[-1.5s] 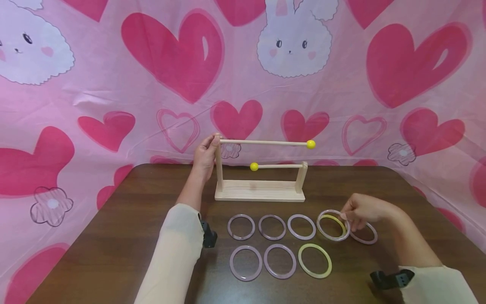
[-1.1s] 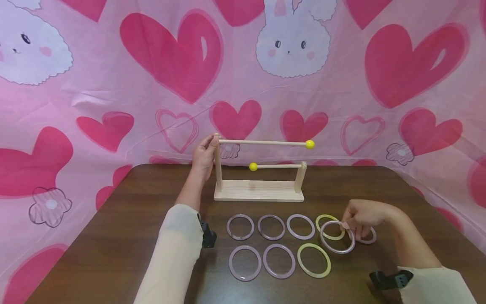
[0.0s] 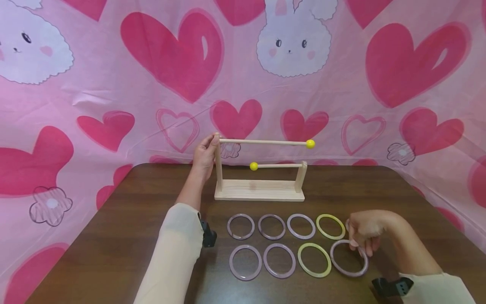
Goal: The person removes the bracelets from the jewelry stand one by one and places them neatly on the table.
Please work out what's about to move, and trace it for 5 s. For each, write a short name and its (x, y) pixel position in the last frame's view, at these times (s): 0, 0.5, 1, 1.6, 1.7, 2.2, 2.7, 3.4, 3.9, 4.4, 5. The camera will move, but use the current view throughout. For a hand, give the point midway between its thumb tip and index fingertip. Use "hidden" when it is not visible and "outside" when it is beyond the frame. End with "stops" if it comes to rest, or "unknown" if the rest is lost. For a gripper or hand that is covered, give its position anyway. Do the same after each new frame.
right hand: (358, 250) (361, 251) (359, 249) (360, 250) (360, 250) (360, 251) (361, 250) (351, 233) (336, 215) (331, 199) unknown

